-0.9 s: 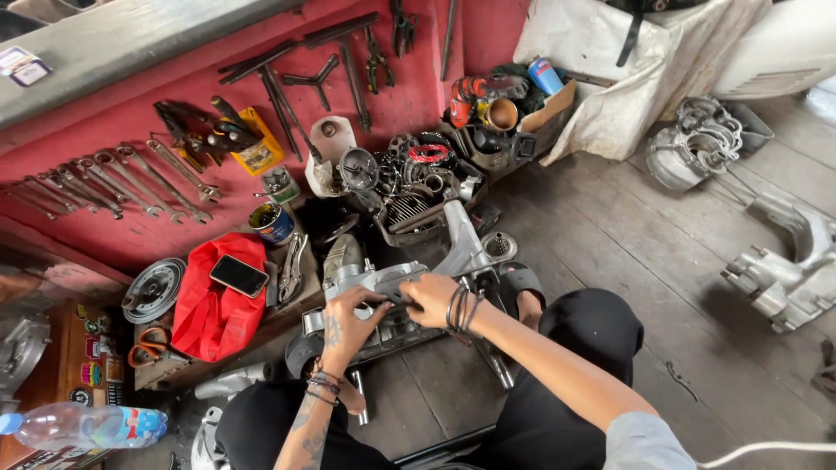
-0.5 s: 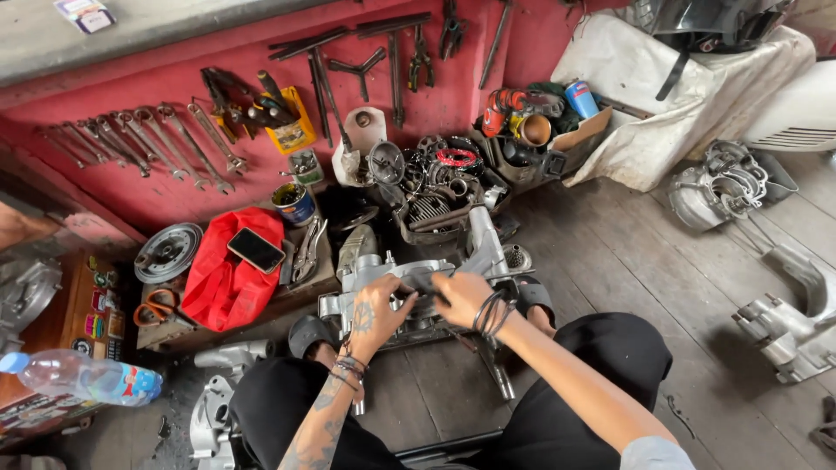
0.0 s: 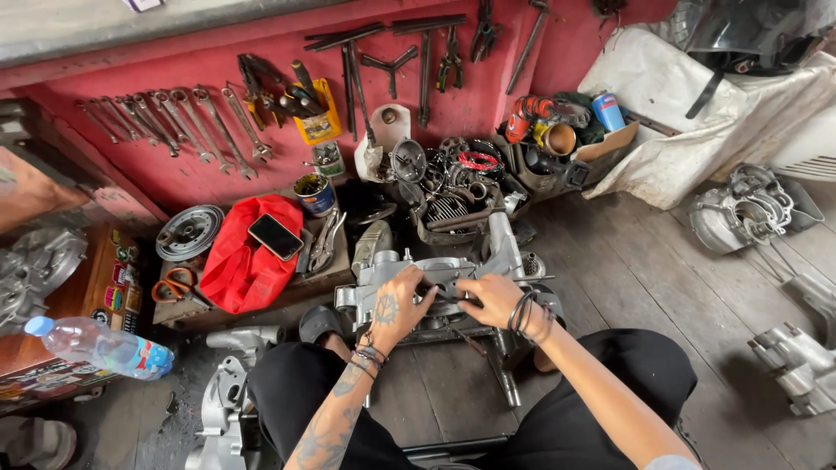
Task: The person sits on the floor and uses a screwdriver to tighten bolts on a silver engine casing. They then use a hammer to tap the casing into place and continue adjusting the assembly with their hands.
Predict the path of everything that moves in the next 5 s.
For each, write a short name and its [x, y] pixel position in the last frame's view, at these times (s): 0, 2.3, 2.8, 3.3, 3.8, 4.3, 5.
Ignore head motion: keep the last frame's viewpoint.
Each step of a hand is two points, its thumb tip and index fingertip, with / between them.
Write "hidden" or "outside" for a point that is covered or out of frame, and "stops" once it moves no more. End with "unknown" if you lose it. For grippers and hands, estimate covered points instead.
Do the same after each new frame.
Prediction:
small dark gray sanding piece: [441, 281] [479, 279] [481, 284] [471, 298] [466, 306] [456, 305] [456, 291]
right hand: [465, 300]/[460, 290] [475, 285]/[464, 273] [475, 288]/[470, 277] [466, 297]/[467, 291] [458, 304]/[460, 296] [451, 311]/[450, 294] [450, 294]/[450, 279]

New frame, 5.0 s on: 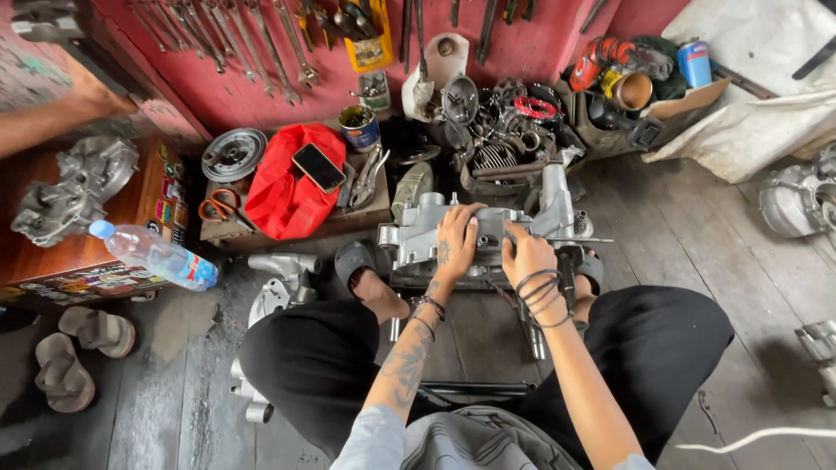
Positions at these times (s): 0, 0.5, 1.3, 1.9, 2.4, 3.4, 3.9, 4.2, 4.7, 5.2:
silver engine casing: [486, 235] [485, 233] [483, 236] [486, 235] [487, 245] [512, 230] [521, 223] [514, 223] [508, 226] [502, 243]
small dark gray sanding piece: [509, 240] [510, 244] [533, 210] [500, 216] [471, 221] [463, 222] [472, 214] [471, 216] stops
left hand: [473, 217]/[485, 206] [468, 218]/[482, 205] [452, 214]/[476, 207] [454, 213]/[478, 208] [488, 217]/[478, 208] [487, 212]/[475, 206] [493, 207]/[482, 205] [492, 206]/[481, 207] [492, 208]/[482, 206] [504, 219]/[476, 213]
right hand: [504, 243]/[504, 227] [505, 251]/[501, 232] [528, 214]/[525, 211] [531, 221]/[537, 220] [505, 219]/[515, 213] unknown

